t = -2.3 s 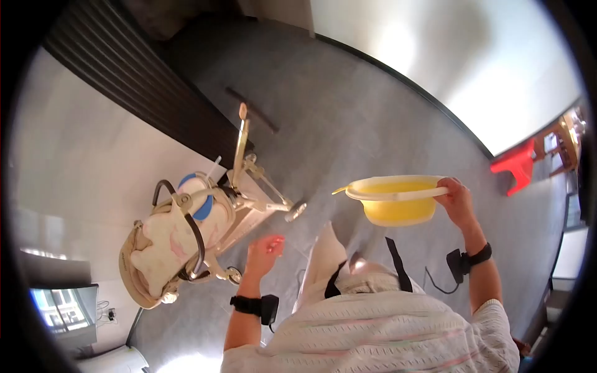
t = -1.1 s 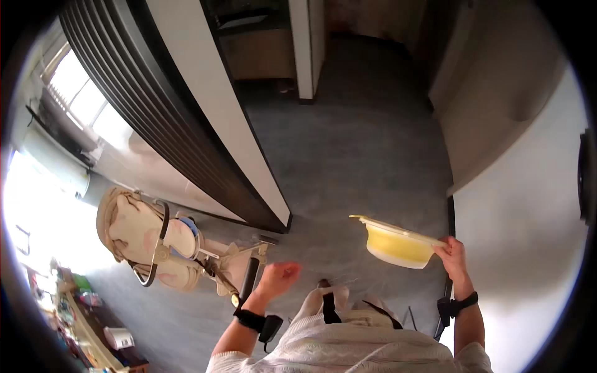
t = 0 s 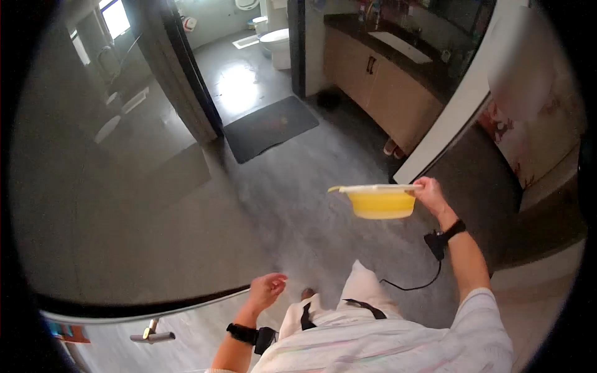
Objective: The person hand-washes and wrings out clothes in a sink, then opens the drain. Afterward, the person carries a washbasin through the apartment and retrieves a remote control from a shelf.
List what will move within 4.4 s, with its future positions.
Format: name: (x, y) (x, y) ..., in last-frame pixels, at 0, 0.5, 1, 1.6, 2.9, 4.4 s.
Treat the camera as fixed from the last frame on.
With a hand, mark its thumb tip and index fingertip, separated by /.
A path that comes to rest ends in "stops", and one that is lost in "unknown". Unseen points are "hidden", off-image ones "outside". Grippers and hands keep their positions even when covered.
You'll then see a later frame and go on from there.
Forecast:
yellow and white washbasin: (381, 200) (423, 62) (435, 71) (464, 119) hidden hidden
left hand: (282, 283)/(282, 277) (307, 262)/(305, 262) (335, 260)/(330, 260) outside unknown
right hand: (405, 189)/(412, 185) (431, 71)/(437, 71) (437, 93)/(440, 87) (338, 249)/(328, 241) (110, 354)/(109, 350) (70, 335)/(70, 333)

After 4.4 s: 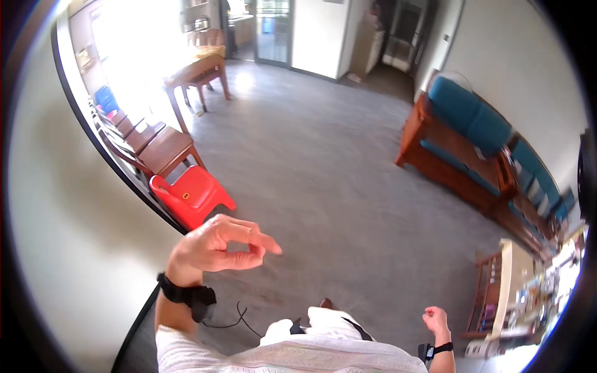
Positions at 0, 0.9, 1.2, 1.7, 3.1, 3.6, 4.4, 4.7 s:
left hand: (258, 262)/(269, 251) (239, 113)/(242, 112) (236, 92)/(237, 92) (223, 71)/(223, 72) (220, 31)/(220, 30) (217, 19)/(216, 19) (207, 13)/(206, 13) (203, 9)/(203, 9)
right hand: (424, 313)/(427, 308) (350, 136)/(350, 136) (319, 93)/(319, 95) (287, 66)/(287, 67) (265, 37)/(265, 37) (238, 27)/(237, 27) (232, 27)/(232, 28) (231, 26)/(231, 27)

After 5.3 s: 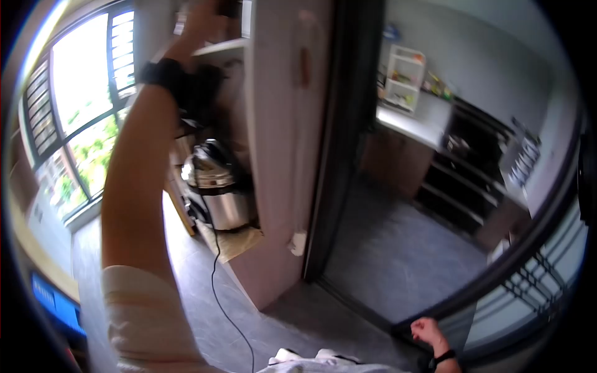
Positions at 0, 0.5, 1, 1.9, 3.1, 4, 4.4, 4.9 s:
left hand: (221, 16)/outside outside outside outside (218, 311)/(196, 303) unknown
right hand: (413, 325)/(412, 326) (414, 338)/(413, 337) (411, 333)/(410, 334) (409, 334)/(409, 334) (265, 279)/(240, 277) unknown

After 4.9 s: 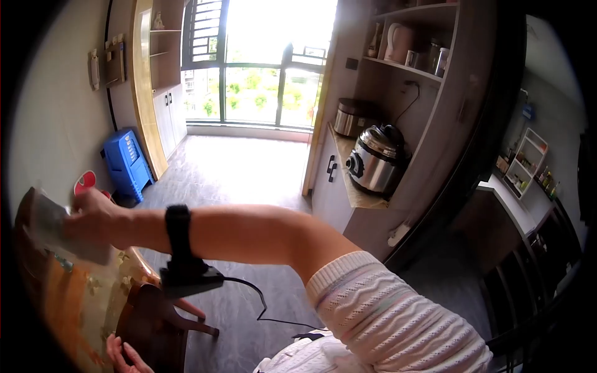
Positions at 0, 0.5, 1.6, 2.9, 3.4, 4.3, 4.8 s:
white remote control in clear plastic bag: (67, 231) (244, 198) hidden hidden hidden hidden hidden
left hand: (125, 341)/(121, 336) (252, 224)/(242, 211) (433, 29)/(435, 32) (448, 88)/(444, 87) (536, 257)/(560, 250) unknown
right hand: (69, 225)/(76, 226) (254, 203)/(245, 198) (442, 273)/(442, 270) (441, 297)/(439, 297) outside unknown

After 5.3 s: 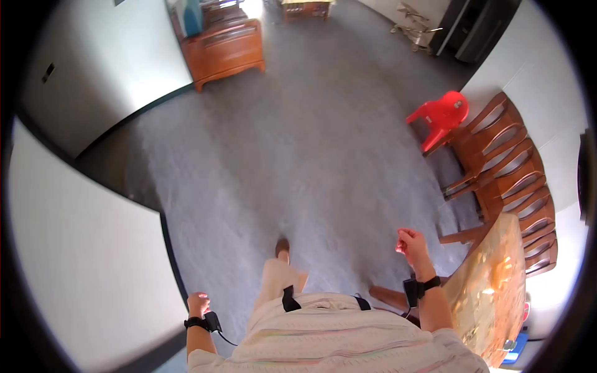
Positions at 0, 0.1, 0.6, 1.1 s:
left hand: (207, 298)/(207, 293) (206, 261)/(207, 257) (271, 120)/(271, 119) (260, 100)/(260, 100)
right hand: (400, 231)/(398, 231) (409, 209)/(406, 212) (415, 119)/(414, 122) (380, 50)/(380, 51)

